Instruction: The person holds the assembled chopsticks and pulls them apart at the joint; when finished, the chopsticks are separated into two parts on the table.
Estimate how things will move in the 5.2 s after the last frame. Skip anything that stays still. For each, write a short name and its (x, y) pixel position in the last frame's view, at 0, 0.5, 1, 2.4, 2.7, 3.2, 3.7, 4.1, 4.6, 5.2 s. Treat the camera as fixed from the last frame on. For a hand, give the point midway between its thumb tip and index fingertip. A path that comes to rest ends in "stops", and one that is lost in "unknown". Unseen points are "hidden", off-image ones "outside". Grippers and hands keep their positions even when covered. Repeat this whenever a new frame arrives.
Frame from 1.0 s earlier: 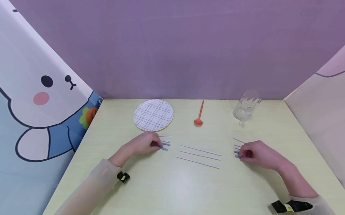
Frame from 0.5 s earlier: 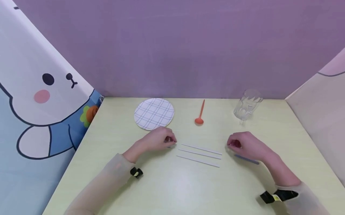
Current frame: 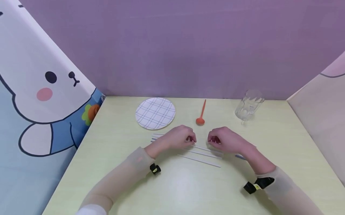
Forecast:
thin white chopstick: (203, 149) (203, 149) (201, 148) (200, 139) (200, 141) stops

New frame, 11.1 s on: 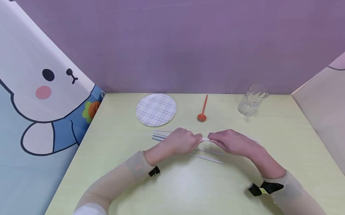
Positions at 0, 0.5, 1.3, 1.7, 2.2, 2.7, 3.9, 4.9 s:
thin white chopstick: (205, 139) (174, 129) (165, 140) (163, 147) (162, 148) hidden (161, 149) (161, 149)
thin white chopstick: (203, 150) (203, 150) (203, 150) (203, 150) (203, 150) (203, 150) (203, 149) (200, 134)
white chopstick half: hidden (235, 127) (248, 143) (248, 156) (249, 160) hidden hidden (248, 161)
left hand: (197, 142) (171, 132) (164, 142) (163, 148) (163, 149) (177, 144) (194, 147) (192, 137)
right hand: (213, 144) (233, 132) (246, 146) (245, 158) (246, 162) (236, 151) (208, 150) (205, 139)

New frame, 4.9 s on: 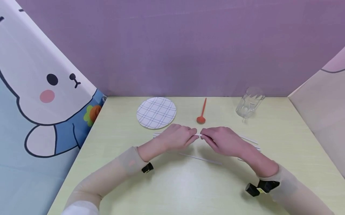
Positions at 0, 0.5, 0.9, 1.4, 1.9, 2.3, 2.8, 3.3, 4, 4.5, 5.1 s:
thin white chopstick: (199, 135) (201, 138) (201, 140) (201, 140) (201, 139) (200, 136) (201, 135) (170, 129) (165, 146) (161, 154) (161, 151)
white chopstick half: hidden hidden hidden hidden hidden hidden hidden (244, 119) (244, 149) (245, 159) (247, 163)
left hand: (192, 138) (191, 140) (191, 142) (191, 143) (192, 142) (192, 138) (193, 139) (169, 131) (165, 147) (161, 155) (163, 151)
right hand: (204, 140) (205, 142) (206, 145) (207, 146) (208, 144) (207, 141) (207, 141) (244, 126) (241, 149) (241, 159) (245, 164)

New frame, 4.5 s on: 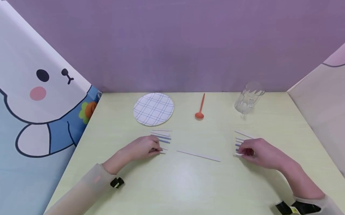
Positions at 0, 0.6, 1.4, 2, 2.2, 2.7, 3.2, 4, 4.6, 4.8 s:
thin white chopstick: (198, 156) (198, 156) (198, 156) (196, 147) (198, 140) (198, 136) (199, 139) (198, 140) (199, 132) (199, 133)
left hand: (159, 153) (161, 149) (188, 152) (189, 149) (190, 142) (189, 139) (190, 141) (190, 143) (192, 134) (191, 135)
right hand: (240, 156) (244, 161) (206, 156) (205, 149) (204, 143) (202, 141) (204, 144) (203, 145) (203, 137) (204, 138)

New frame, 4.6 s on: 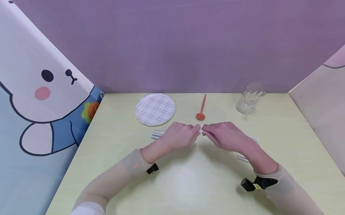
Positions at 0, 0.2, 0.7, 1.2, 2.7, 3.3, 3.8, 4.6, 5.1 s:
thin white chopstick: (201, 131) (201, 132) (202, 136) (202, 137) (197, 139) (198, 140) (196, 135) (200, 136) (201, 133)
left hand: (194, 133) (193, 134) (193, 138) (193, 139) (189, 141) (189, 142) (188, 137) (192, 138) (192, 136)
right hand: (205, 137) (206, 138) (208, 141) (207, 142) (205, 143) (206, 144) (204, 139) (207, 141) (208, 138)

